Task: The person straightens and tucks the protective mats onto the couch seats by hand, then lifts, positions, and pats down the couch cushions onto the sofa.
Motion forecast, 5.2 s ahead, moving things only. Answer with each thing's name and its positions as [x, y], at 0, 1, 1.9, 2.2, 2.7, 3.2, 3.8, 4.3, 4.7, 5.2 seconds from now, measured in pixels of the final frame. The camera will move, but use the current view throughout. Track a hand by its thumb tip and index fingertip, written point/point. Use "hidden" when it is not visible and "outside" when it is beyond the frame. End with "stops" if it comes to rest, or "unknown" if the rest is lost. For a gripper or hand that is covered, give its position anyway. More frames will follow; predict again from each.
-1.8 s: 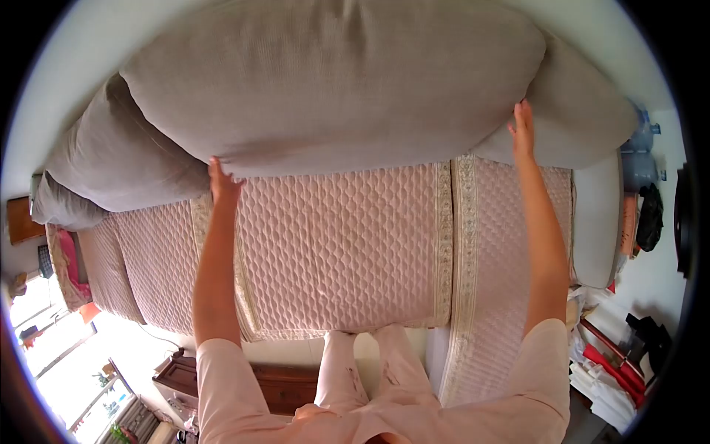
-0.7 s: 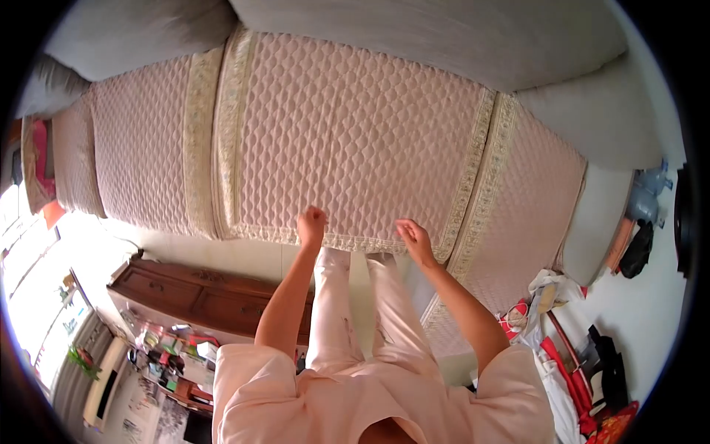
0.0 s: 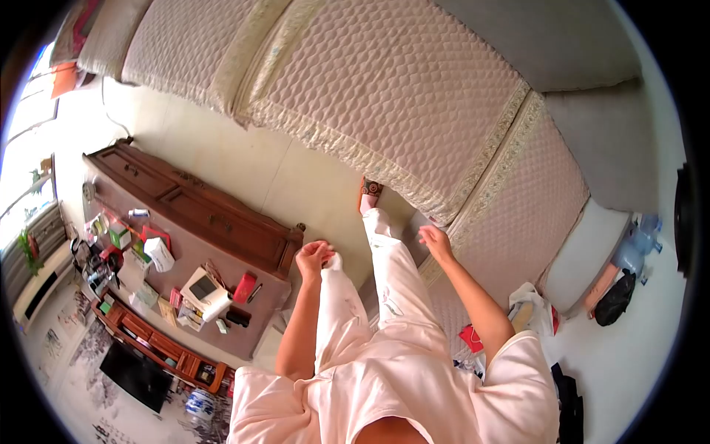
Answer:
left hand: [324, 244]/[324, 244] [277, 367]/[283, 368] [281, 353]/[284, 351] [256, 329]/[263, 333] [245, 296]/[255, 302] [106, 227]/[110, 235] [93, 140]/[94, 147] [96, 112]/[96, 116] [94, 31]/[96, 32] [108, 11]/[115, 0]
right hand: [422, 231]/[420, 229] [391, 353]/[394, 350] [397, 350]/[400, 348] [436, 276]/[436, 277] [360, 159]/[364, 163] [223, 151]/[229, 155] outside unknown

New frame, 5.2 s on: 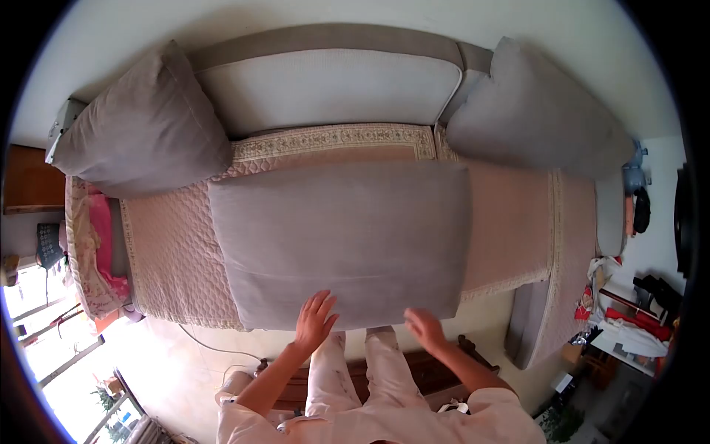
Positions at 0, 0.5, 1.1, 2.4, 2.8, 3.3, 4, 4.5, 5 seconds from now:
large gray back cushion: [344, 242] [342, 227] [348, 206] [348, 206] [344, 224] [356, 232] [533, 254] [539, 237] [539, 237]
left hand: [337, 314]/[335, 299] [336, 256]/[340, 237] [339, 169]/[333, 142] [271, 167]/[262, 148] [243, 241]/[229, 233] [223, 249]/[226, 253] [457, 268]/[451, 271] [410, 316]/[408, 313] [298, 406]/[302, 407]
right hand: [407, 324]/[408, 316] [373, 249]/[373, 229] [426, 149]/[430, 126] [383, 156]/[386, 140] [449, 232]/[458, 226] [459, 234]/[460, 239] [610, 250]/[611, 248] [488, 283]/[495, 271] [456, 309]/[456, 307]

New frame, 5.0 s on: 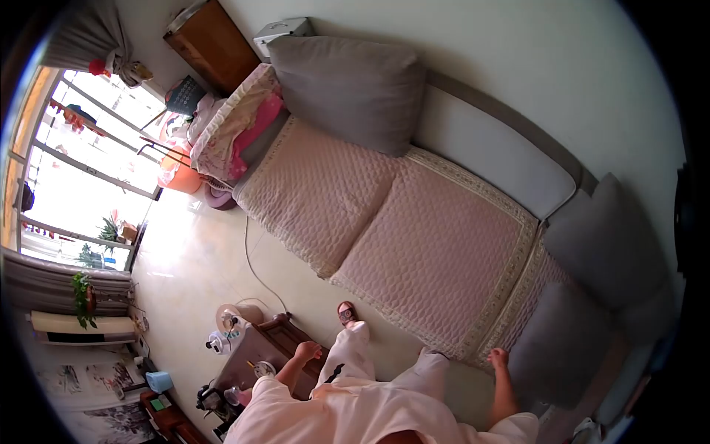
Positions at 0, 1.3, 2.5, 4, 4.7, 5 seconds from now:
gray back cushion: [349, 91] [349, 91] [349, 91] [464, 328] [566, 306] [566, 306]
left hand: [319, 344]/[320, 349] [238, 282]/[240, 286] [219, 162]/[217, 163] [432, 204]/[426, 207] [332, 246]/[332, 242] [265, 204]/[261, 197]
right hand: [489, 350]/[489, 350] [374, 62]/[380, 46] [309, 216]/[313, 214] [530, 438]/[530, 439] [431, 329]/[433, 330] [364, 270]/[367, 272]

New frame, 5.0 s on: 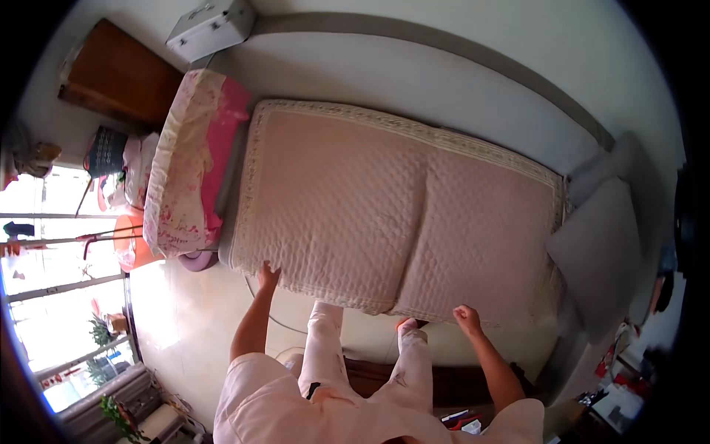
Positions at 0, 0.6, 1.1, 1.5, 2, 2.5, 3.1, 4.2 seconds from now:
long pink quilted seat mat: [399, 211] [357, 190] [335, 180] [369, 204] [373, 196] [392, 192] [383, 191] [379, 173]
left hand: [281, 270]/[269, 262] [247, 239]/[240, 238] [226, 232]/[224, 228] [213, 244]/[210, 247] [308, 149]/[309, 126] [334, 133]/[340, 110] [328, 134]/[336, 112] [331, 97]/[325, 99]
right hand: [454, 312]/[455, 311] [313, 261]/[317, 260] [221, 203]/[229, 211] [240, 219]/[242, 213] [399, 206]/[403, 191] [400, 209]/[404, 191] [413, 165]/[418, 157] [408, 115]/[417, 120]

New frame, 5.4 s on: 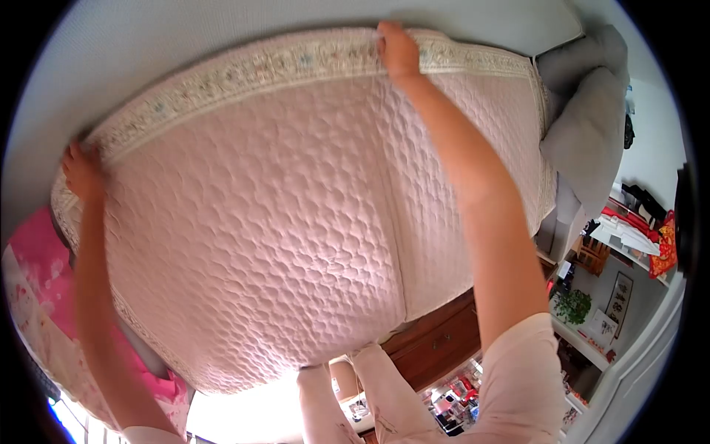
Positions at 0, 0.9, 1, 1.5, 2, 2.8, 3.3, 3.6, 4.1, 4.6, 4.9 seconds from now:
long pink quilted seat mat: [327, 200] [319, 221] [320, 230] [317, 234] [338, 207] [355, 177] stops
left hand: [89, 143]/[77, 140] [120, 164]/[105, 154] [184, 225]/[167, 205] [206, 379]/[187, 375] [202, 374]/[179, 369] [380, 350]/[386, 333] [425, 341]/[419, 333] [473, 277]/[467, 271] [468, 188]/[461, 172] [457, 173]/[455, 166] [460, 168]/[458, 165]
right hand: [382, 37]/[379, 30] [341, 65]/[349, 47] [331, 155]/[333, 128] [375, 351]/[372, 340] [367, 349]/[376, 333] [361, 395]/[357, 385] [618, 372]/[616, 377] unknown

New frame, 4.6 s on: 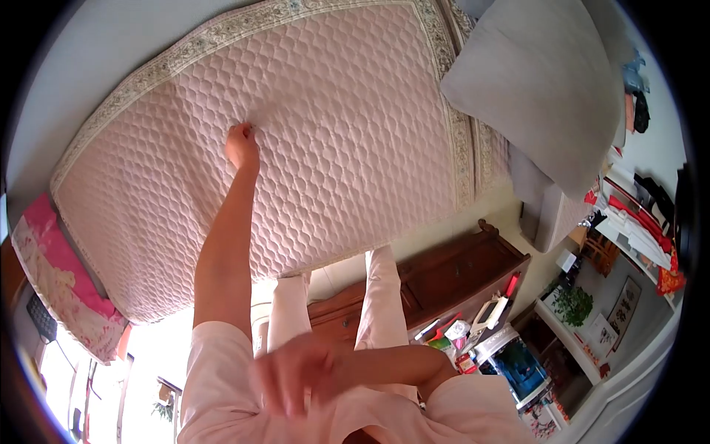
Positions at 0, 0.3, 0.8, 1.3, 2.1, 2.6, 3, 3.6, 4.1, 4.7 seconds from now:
gray back cushion: [538, 89] [538, 89] [538, 89] [530, 78] [544, 92] [561, 89] stops
long pink quilted seat mat: [255, 155] [255, 155] [255, 155] [255, 155] [255, 155] [255, 155] [298, 123] [306, 127] [285, 116] [310, 121]
left hand: [251, 134]/[249, 127] [255, 128]/[253, 126] [306, 246]/[304, 249] [479, 70]/[457, 46] [550, 135]/[530, 136] [468, 171]/[473, 149] [472, 162]/[472, 159] [483, 157]/[487, 151] [355, 55]/[357, 31] [335, 32]/[323, 13]
right hand: [312, 407]/[299, 411] [427, 217]/[418, 224] [505, 136]/[499, 134] [546, 168]/[537, 164] [591, 150]/[593, 151] [491, 59]/[489, 52] [433, 11]/[440, 17] outside [427, 9]/[435, 8] [476, 195]/[476, 194]

